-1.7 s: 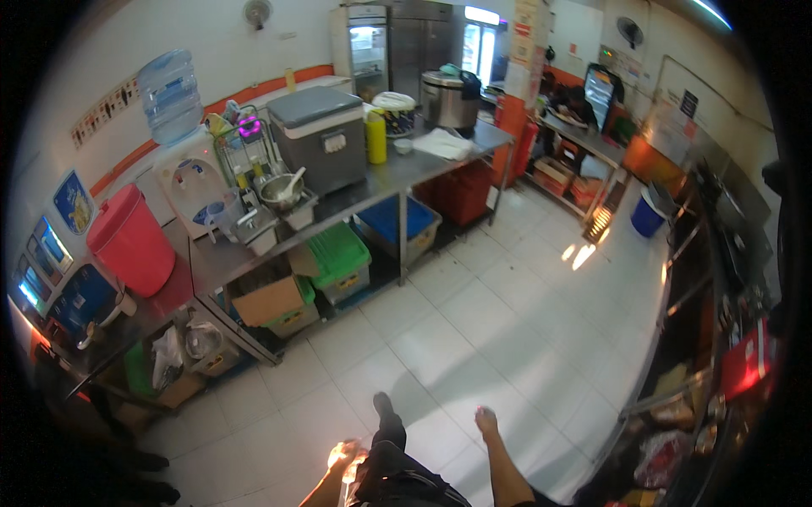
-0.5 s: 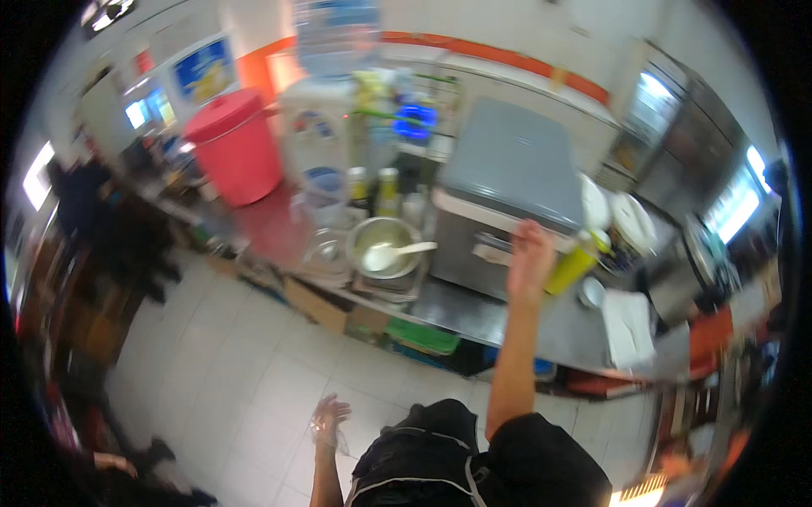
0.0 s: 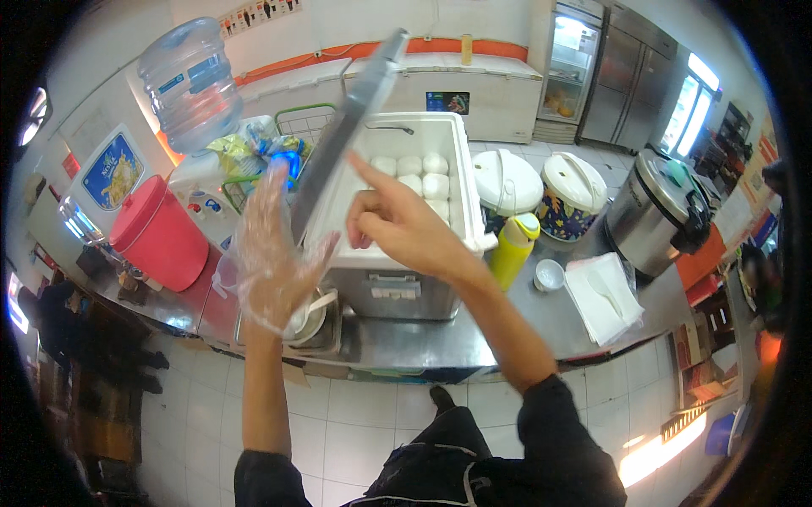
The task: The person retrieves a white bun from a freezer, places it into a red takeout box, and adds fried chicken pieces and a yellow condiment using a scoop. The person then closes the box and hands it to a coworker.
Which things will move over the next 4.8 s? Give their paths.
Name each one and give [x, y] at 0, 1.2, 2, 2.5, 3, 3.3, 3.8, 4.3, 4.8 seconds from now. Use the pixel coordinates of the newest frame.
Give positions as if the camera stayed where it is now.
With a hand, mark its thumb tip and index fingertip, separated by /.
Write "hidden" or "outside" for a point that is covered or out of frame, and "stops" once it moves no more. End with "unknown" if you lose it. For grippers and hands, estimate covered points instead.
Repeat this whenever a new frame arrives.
gray cooler lid: [345, 133] [254, 162] [235, 148] [237, 153] [381, 106] [437, 140] [423, 180] hidden hidden
white wrapped bun: hidden [442, 200] [418, 192] [410, 187] [528, 117] [589, 252] [528, 364] outside outside
white wrapped bun: hidden [415, 195] [404, 189] [397, 185] [533, 92] [589, 234] hidden hidden hidden
left hand: [319, 232]/[281, 178] [214, 180]/[186, 193] [248, 183]/[210, 200] [258, 199]/[209, 201] [353, 173]/[340, 115] [443, 232]/[464, 187] [474, 312]/[452, 272] outside outside
right hand: [361, 218]/[350, 157] [450, 207]/[443, 192] [404, 186]/[427, 187] [392, 179]/[413, 180] [538, 97]/[527, 97] [607, 233]/[591, 227] [533, 355]/[512, 355] outside outside

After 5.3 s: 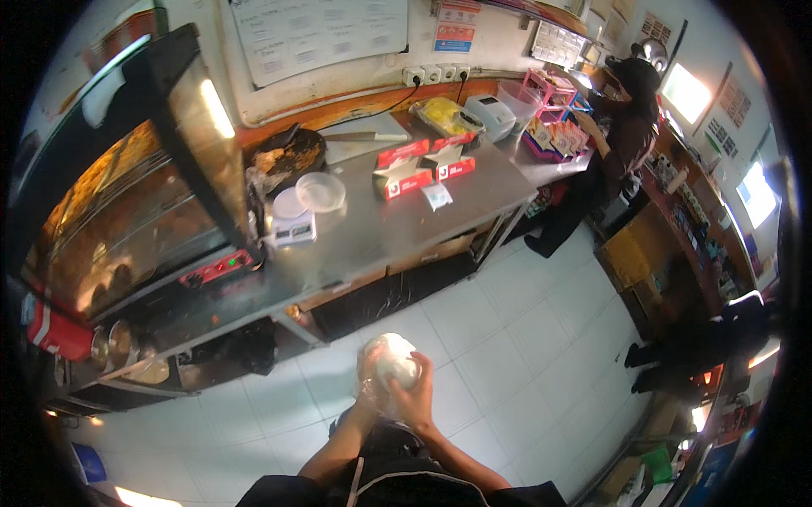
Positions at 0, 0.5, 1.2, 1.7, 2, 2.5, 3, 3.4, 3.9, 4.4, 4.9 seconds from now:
white wrapped bun: [396, 360] [414, 184] [394, 180] stops
white wrapped bun: [378, 368] [404, 216] [400, 220] [471, 195] [466, 165] [445, 175] [446, 162] stops
left hand: [376, 345]/[386, 340] [416, 210]/[398, 194] [403, 214]/[391, 204] [463, 192]/[456, 183] [470, 196]/[456, 188] [473, 205]/[460, 191] [483, 211]/[475, 197] [442, 245]/[440, 239] [408, 223]/[403, 215] [406, 198]/[407, 200] [414, 200]/[414, 201]
right hand: [389, 376]/[410, 357] [415, 180]/[413, 184] [401, 185]/[400, 181] [472, 195]/[465, 201] [469, 160]/[465, 167] [444, 170]/[452, 172] [462, 170]/[460, 161] [457, 179]/[453, 175] [446, 214]/[439, 204] [442, 225]/[435, 211] [447, 227]/[439, 213]

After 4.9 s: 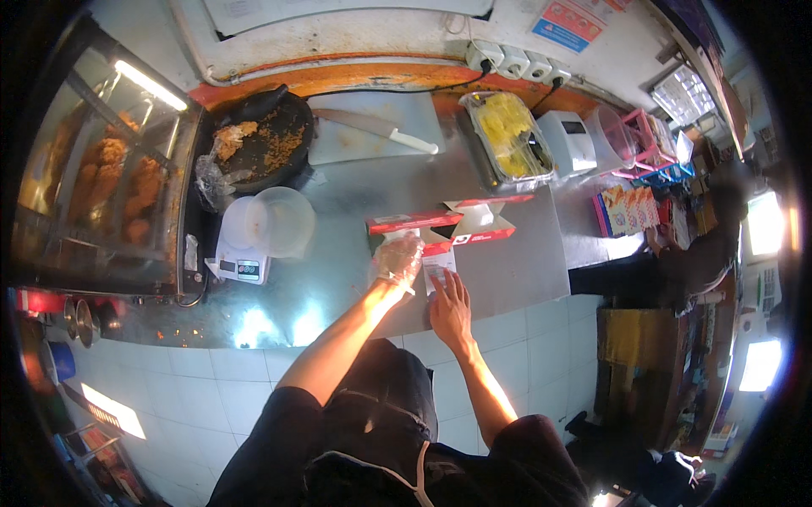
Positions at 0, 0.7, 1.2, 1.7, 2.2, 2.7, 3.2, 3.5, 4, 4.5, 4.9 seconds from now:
sliding glass warmer door: hidden [50, 287] [37, 280] [43, 266] [62, 260] stops
round fried chicken piece: hidden hidden hidden hidden hidden [49, 249] [37, 260] [36, 278] [91, 350] [196, 357] [198, 340]
left hand: [413, 248]/[413, 247] [235, 377]/[235, 372] [154, 404]/[158, 398] [55, 338]/[59, 331] [39, 287]/[37, 275] [55, 252]/[51, 240] [39, 252]/[30, 247] [31, 276]/[33, 264] [83, 329]/[97, 334] [178, 331]/[211, 335] [183, 315]/[216, 325]
right hand: [439, 301]/[436, 279] [206, 365]/[195, 363] [50, 313]/[48, 310] [43, 293]/[41, 289] [66, 324]/[59, 312] [69, 319]/[60, 301] [80, 332]/[72, 314] [88, 337]/[78, 319] [136, 382]/[134, 366] [245, 411]/[255, 399] [264, 398]/[273, 383]

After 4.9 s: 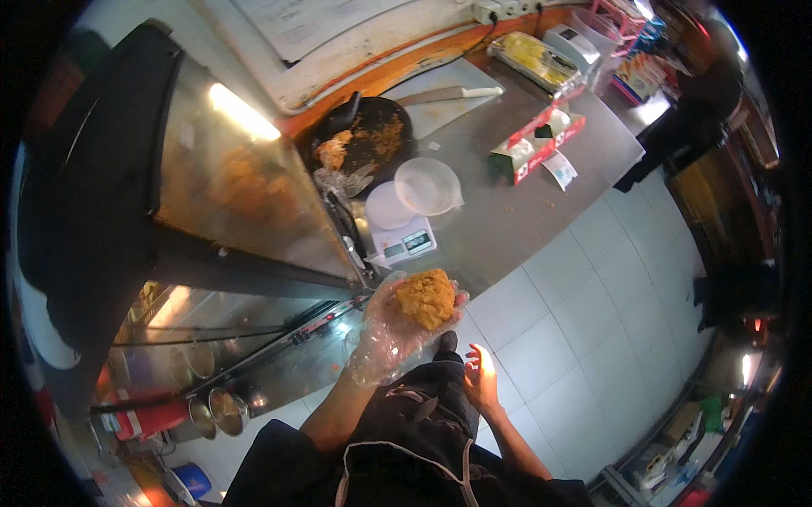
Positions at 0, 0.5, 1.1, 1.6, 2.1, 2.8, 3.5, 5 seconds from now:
round fried chicken piece: [425, 298] [268, 411] [139, 362] hidden hidden hidden hidden hidden
fried chicken piece: hidden hidden hidden hidden hidden hidden [140, 374] [242, 429]
left hand: [401, 278]/[438, 272] [252, 409]/[265, 382] [137, 354]/[133, 355] [142, 362]/[138, 358] [142, 359]/[133, 352] [142, 350]/[133, 344] [130, 377]/[126, 361] [224, 426]/[253, 415]
right hand: [468, 368]/[473, 346] [430, 382]/[422, 365] [346, 436]/[331, 421] [333, 434]/[324, 420] [334, 432]/[322, 417] [329, 429]/[317, 415] [332, 430]/[322, 414] [347, 429]/[345, 413]

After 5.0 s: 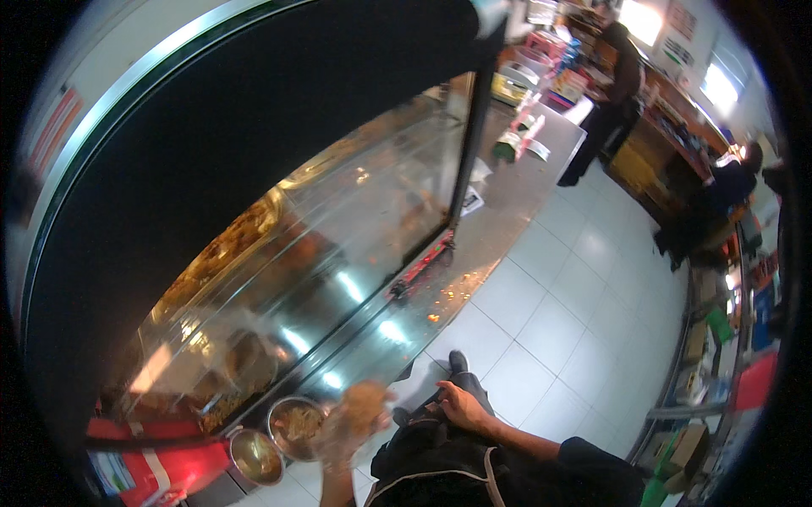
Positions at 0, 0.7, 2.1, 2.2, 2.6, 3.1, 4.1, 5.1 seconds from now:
sliding glass warmer door: [336, 266] [336, 266] [336, 266] [336, 266] [336, 266] [301, 244] [281, 263] [180, 375]
fried chicken piece: [365, 403] [415, 142] hidden hidden hidden hidden hidden hidden
large fried chicken piece: [180, 369] [180, 369] [180, 369] [188, 370] [163, 411] [214, 492] [222, 501] [260, 479]
left hand: [343, 404]/[373, 381] [434, 138]/[413, 139] [218, 360]/[189, 336] [214, 363]/[187, 338] [174, 399]/[170, 375] [216, 482]/[212, 438] [224, 492]/[220, 453] [247, 489]/[248, 456]
right hand: [446, 403]/[439, 384] [540, 329]/[539, 314] [415, 372]/[397, 366] [390, 370]/[370, 363] [334, 365]/[311, 360] [224, 340]/[194, 329] [209, 358]/[177, 351] [161, 423]/[130, 417]

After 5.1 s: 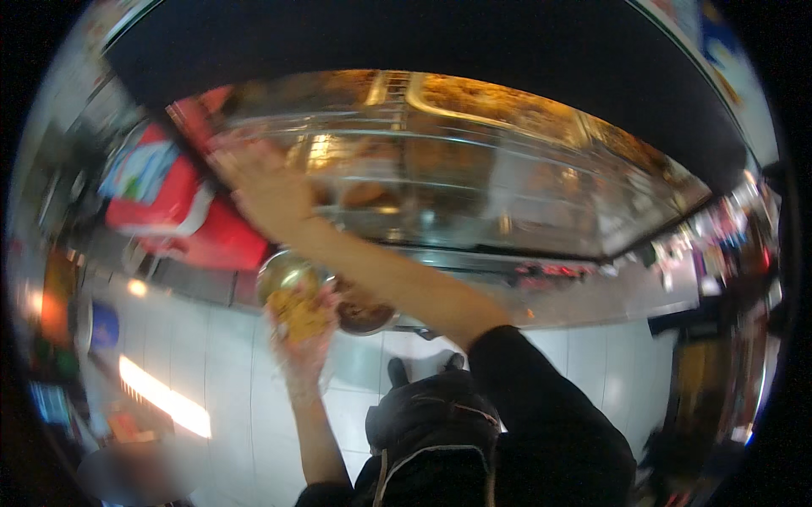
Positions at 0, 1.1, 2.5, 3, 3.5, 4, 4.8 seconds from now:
sliding glass warmer door: [311, 165] [377, 171] [596, 200] hidden hidden hidden hidden
large fried chicken piece: [301, 312] [396, 376] [628, 300] [609, 188] [595, 185] [593, 202] [620, 189]
black stone pestle: hidden hidden [598, 154] [598, 154] [598, 154] [588, 157] [635, 152]
left hand: [264, 308]/[297, 282] [368, 372]/[393, 350] [632, 288]/[627, 288] [614, 199]/[607, 183] [603, 185]/[593, 178] [601, 182]/[584, 176] [619, 198]/[607, 197]
right hand: [246, 182]/[223, 149] [301, 193]/[267, 172] [613, 367]/[608, 366] [665, 276]/[655, 271] [606, 159]/[600, 148] [595, 169]/[589, 157] [634, 159]/[633, 146]

